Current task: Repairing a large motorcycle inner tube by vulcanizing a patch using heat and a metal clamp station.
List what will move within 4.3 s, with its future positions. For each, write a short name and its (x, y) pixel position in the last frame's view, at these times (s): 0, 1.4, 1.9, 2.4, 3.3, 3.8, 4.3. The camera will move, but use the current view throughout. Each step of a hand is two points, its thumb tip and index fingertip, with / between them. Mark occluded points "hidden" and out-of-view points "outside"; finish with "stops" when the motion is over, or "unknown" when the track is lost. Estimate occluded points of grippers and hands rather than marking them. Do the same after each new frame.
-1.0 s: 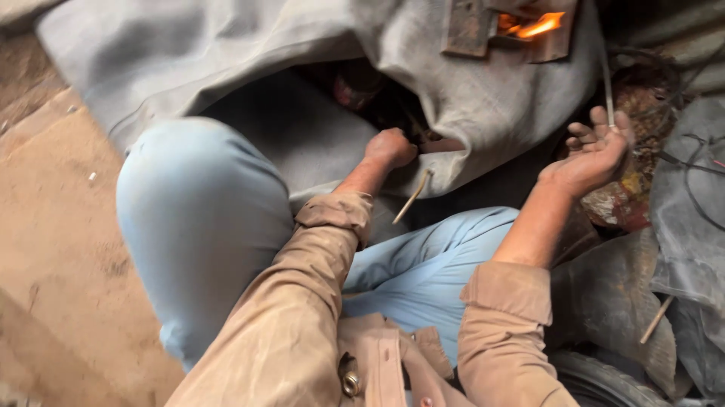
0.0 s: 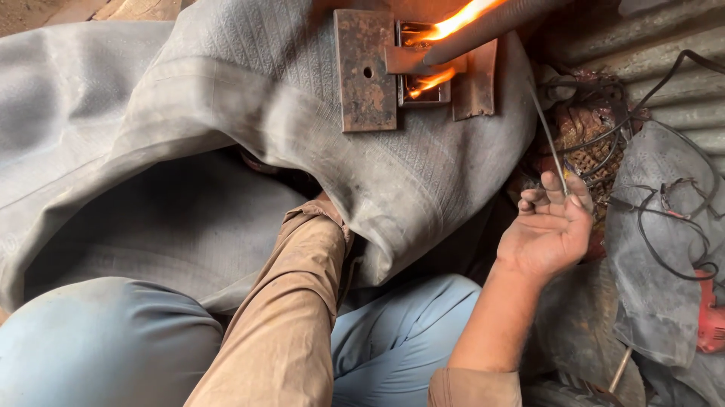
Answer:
thin metal rod: (549, 141) (629, 198) (637, 200) (624, 203) (623, 178) (620, 180) (628, 196)
rusty metal plate with a hole: hidden (366, 370) outside (600, 79) (589, 35) (572, 82) (572, 82)
left hand: (387, 147)/(382, 136) (314, 233)/(299, 221) (393, 23)/(348, 2) outside outside outside (374, 236)/(387, 207)
right hand: (576, 204)/(573, 180) (637, 261)/(632, 223) (649, 262)/(643, 225) (645, 255)/(637, 221) (641, 248)/(634, 215) (637, 246)/(632, 213) (643, 254)/(640, 224)

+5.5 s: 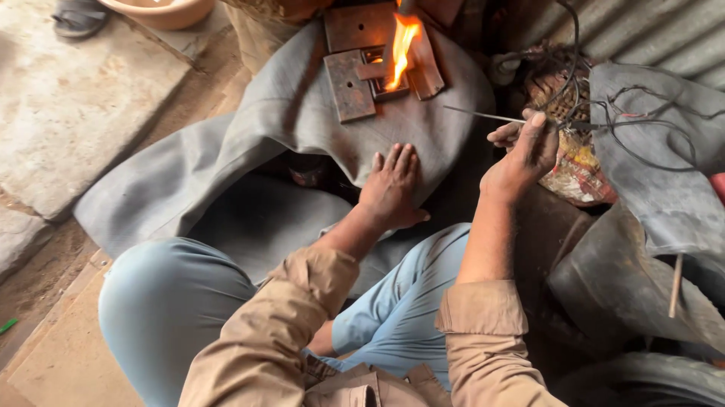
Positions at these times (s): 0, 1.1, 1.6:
thin metal rod: (489, 115) (468, 114) (468, 84)
left hand: (423, 217)/(412, 153) (393, 236)/(415, 176) (397, 241)/(421, 182)
right hand: (541, 116)/(523, 112) (506, 115)/(494, 109) (510, 87)/(501, 80)

